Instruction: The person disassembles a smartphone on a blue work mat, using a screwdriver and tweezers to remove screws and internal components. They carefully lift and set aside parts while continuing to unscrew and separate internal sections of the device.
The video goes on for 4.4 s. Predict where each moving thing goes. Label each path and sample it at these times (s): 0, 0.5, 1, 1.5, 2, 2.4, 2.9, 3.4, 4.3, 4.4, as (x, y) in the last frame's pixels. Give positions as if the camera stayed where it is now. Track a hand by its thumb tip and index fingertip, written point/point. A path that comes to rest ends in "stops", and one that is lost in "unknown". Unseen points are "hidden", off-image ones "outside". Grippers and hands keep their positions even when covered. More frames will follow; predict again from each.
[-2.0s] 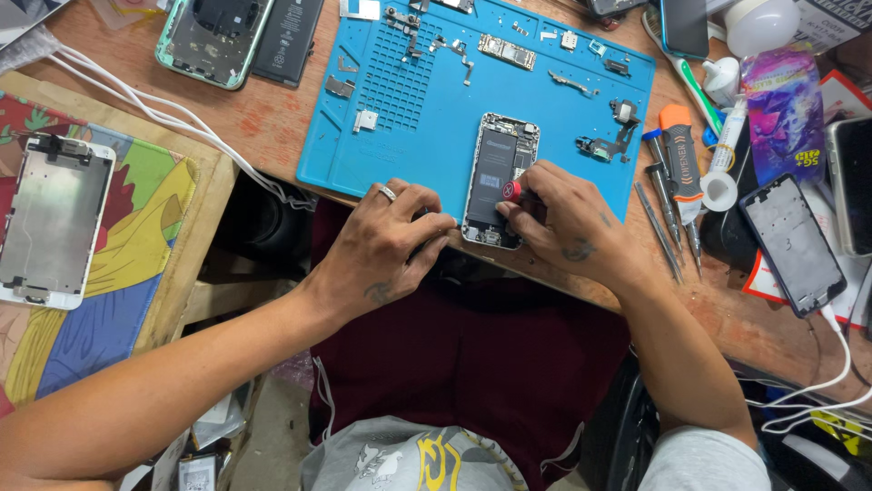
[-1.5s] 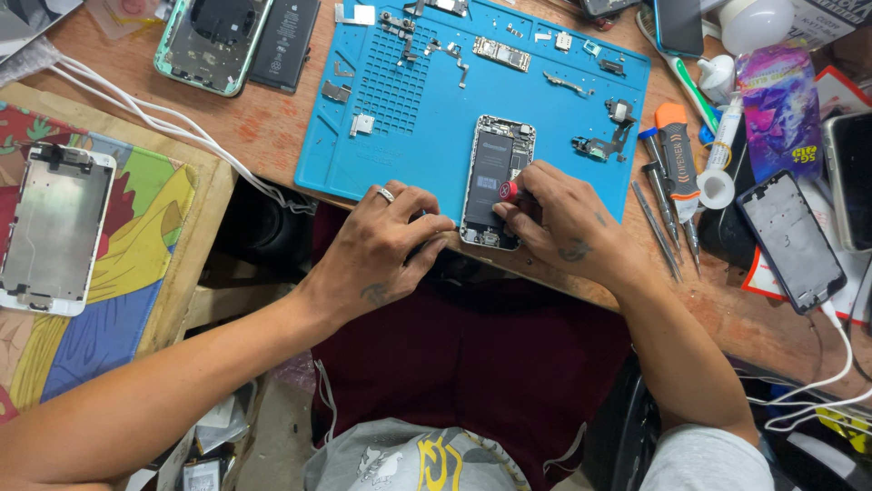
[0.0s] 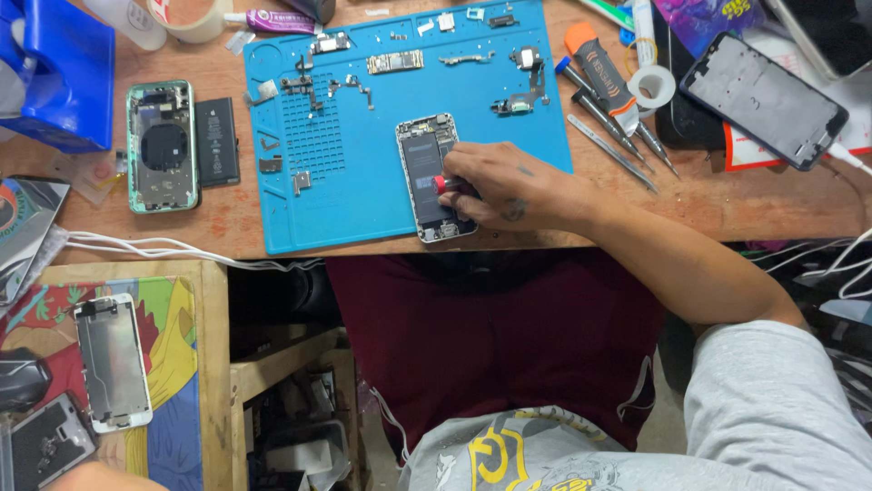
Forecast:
red-capped precision screwdriver: (451, 185) (450, 186) (452, 192) (458, 185) (462, 166) (476, 134) (475, 149) (474, 160) (466, 171) (471, 165)
left hand: (415, 298)/(422, 288) (437, 294)/(449, 283) (435, 271)/(441, 262) (419, 218)/(421, 190) (426, 219)/(425, 201) (434, 217)/(432, 196) (441, 230)/(445, 199) stops
right hand: (444, 202)/(460, 187) (445, 204)/(451, 185) (451, 211)/(458, 195) (473, 201)/(451, 183) (463, 180)/(453, 171) (467, 152)/(480, 148) (456, 167)/(467, 123) (458, 169)/(461, 134) (447, 201)/(451, 143) (450, 185)/(451, 139)

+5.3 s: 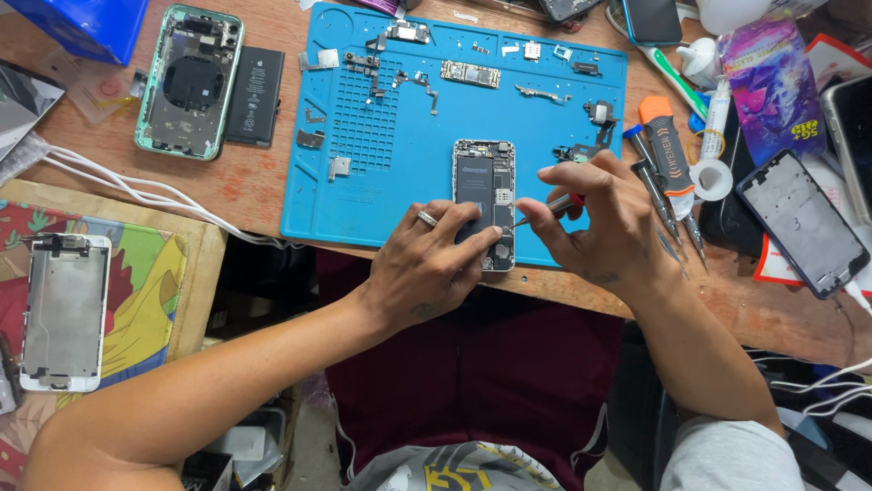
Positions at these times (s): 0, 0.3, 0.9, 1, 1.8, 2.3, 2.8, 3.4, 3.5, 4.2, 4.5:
red-capped precision screwdriver: (553, 207) (548, 206) (554, 199) (559, 197) (552, 204) (559, 199) (565, 192) (564, 190) (564, 189) (581, 179) (576, 175)
left hand: (475, 257)/(495, 229) (479, 257)/(495, 229) (480, 255)/(496, 226) (480, 252)/(495, 221) (487, 236)/(475, 228) (397, 193)/(392, 186) (305, 183)/(306, 175) (307, 186)/(314, 175) (306, 185)/(314, 174) (332, 187)/(324, 181) (445, 246)/(445, 236)
right hand: (517, 206)/(548, 173) (522, 221)/(551, 169) (532, 207)/(558, 152) (534, 204)/(566, 150) (521, 219)/(563, 165) (529, 210)/(577, 159) (536, 199)/(590, 148) (537, 201)/(590, 147) (538, 202)/(591, 149) (555, 183)/(614, 125) (555, 178)/(622, 109)

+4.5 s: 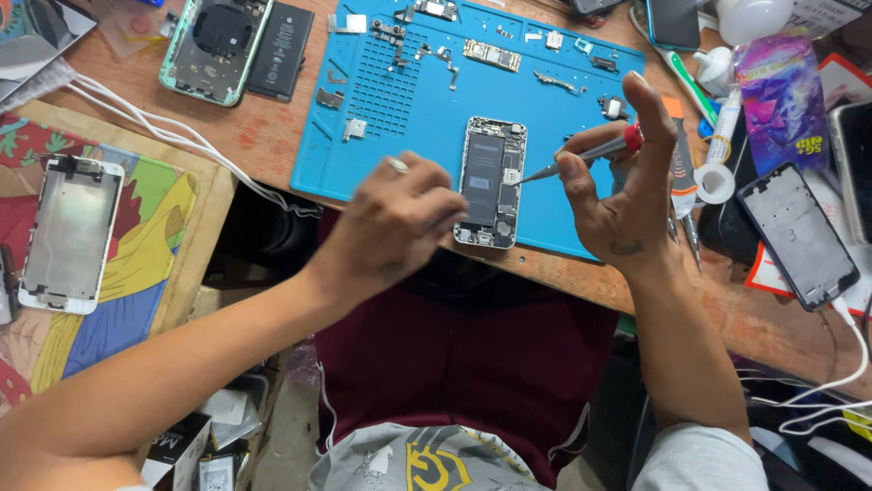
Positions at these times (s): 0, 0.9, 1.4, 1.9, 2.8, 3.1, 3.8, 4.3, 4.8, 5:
red-capped precision screwdriver: (586, 157) (585, 150) (580, 149) (583, 149) (595, 149) (603, 150) (598, 150) (616, 149) (541, 192) (533, 212)
left hand: (451, 216)/(453, 206) (497, 212)/(491, 206) (492, 205)/(502, 210) (477, 210)/(494, 211) (305, 159)/(297, 150) (315, 165)/(304, 159) (322, 168)/(309, 162) (325, 152)/(315, 148) (458, 261)/(459, 235) (454, 260)/(460, 233)
right hand: (565, 160)/(637, 94) (561, 147)/(635, 84) (560, 146)/(628, 85) (561, 146)/(630, 84) (573, 149)/(646, 83) (580, 145)/(656, 81) (578, 144)/(646, 83) (605, 138)/(686, 72) (529, 197)/(527, 180) (528, 220)/(511, 202)

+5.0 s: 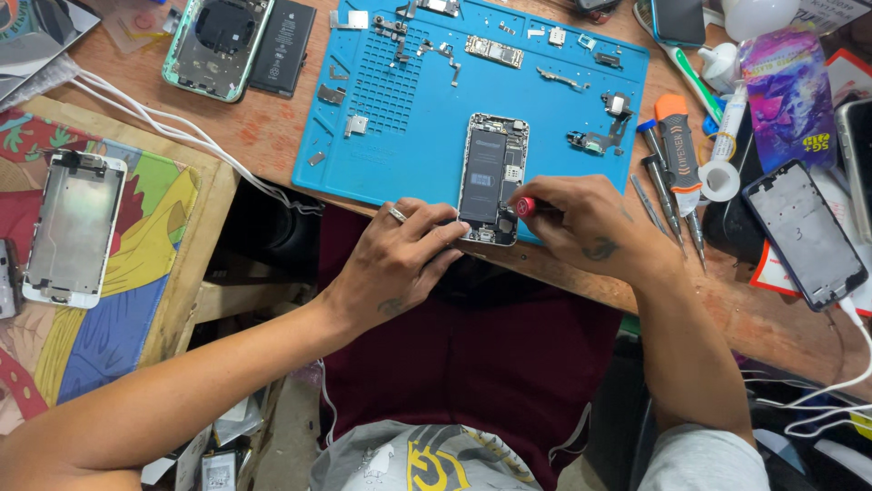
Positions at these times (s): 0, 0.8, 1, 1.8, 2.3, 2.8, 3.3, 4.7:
red-capped precision screwdriver: (534, 209) (530, 207) (528, 207) (529, 195) (518, 225) (533, 227) (537, 220) (564, 211)
slim black phone battery with pale stamp: (484, 177) (484, 177) (484, 177) (484, 177) (484, 177) (484, 177) (492, 180) (237, 144)
left hand: (454, 256)/(461, 228) (451, 256)/(462, 227) (451, 258)/(463, 227) (449, 259)/(461, 228) (451, 261)/(459, 232) (451, 259)/(460, 232) (470, 250)/(455, 203) (223, 169)/(213, 175)
right hand: (529, 217)/(513, 199) (526, 218)/(510, 197) (516, 218)/(510, 202) (512, 209)/(525, 192) (512, 225)/(497, 197) (520, 216)/(503, 192) (494, 214)/(514, 186) (517, 184)/(532, 171)

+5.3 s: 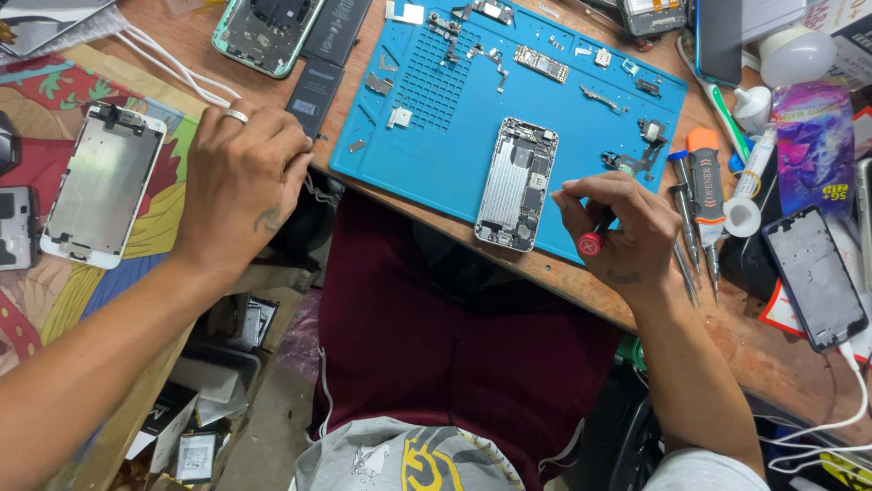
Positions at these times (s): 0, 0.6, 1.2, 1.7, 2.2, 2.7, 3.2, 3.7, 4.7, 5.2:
red-capped precision screwdriver: (601, 228) (599, 224) (594, 216) (565, 220) (558, 219) (560, 212) (567, 208) (572, 211) (582, 205) (598, 187)
left hand: (310, 158)/(302, 152) (311, 146)/(310, 122) (342, 151)/(337, 127) (519, 256)/(515, 214) (521, 256)/(508, 221) (520, 260)/(508, 223) (520, 262)/(507, 221) (520, 260)/(513, 216) (522, 255)/(522, 201) (524, 250)/(518, 213)
right hand: (557, 196)/(575, 185) (557, 194)/(574, 185) (553, 199)/(564, 187) (549, 227)/(539, 214) (544, 228)/(537, 211) (532, 228)/(547, 212) (538, 224)/(556, 220) (552, 225)/(559, 211) (561, 219)/(556, 205) (574, 195)/(582, 181)

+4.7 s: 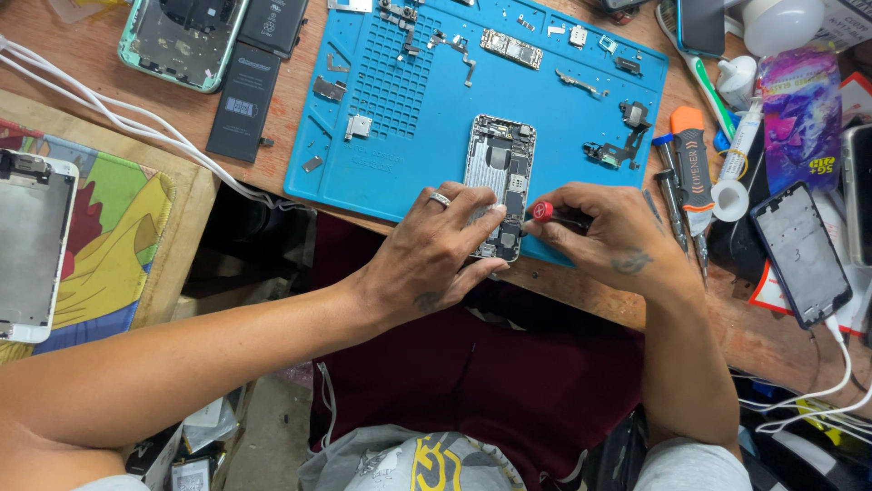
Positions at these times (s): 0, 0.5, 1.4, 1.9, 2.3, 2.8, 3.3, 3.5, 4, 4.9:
red-capped precision screwdriver: (563, 215) (580, 193) (574, 213) (583, 222) (610, 220) (612, 205) (658, 249) (656, 262) stops
silver metal tweezers: (653, 207) (653, 207) (653, 207) (653, 207) (653, 207) (653, 207) (653, 207) (672, 235) (760, 235) (619, 207)
left hand: (501, 268)/(497, 210) (503, 265)/(494, 225) (510, 266)/(489, 229) (506, 259)/(491, 230) (506, 266)/(495, 234) (501, 269)/(492, 238) (505, 266)/(497, 233) (506, 267)/(497, 229) (510, 263)/(501, 232) (513, 265)/(494, 230)
right hand: (540, 226)/(534, 209) (553, 197)/(560, 180) (558, 232)/(573, 208) (564, 245)/(583, 214) (731, 135)/(746, 130) (580, 211)/(590, 186) (644, 247)/(661, 229) (674, 258)/(687, 244) (716, 245)/(743, 248) (585, 199)/(599, 194)

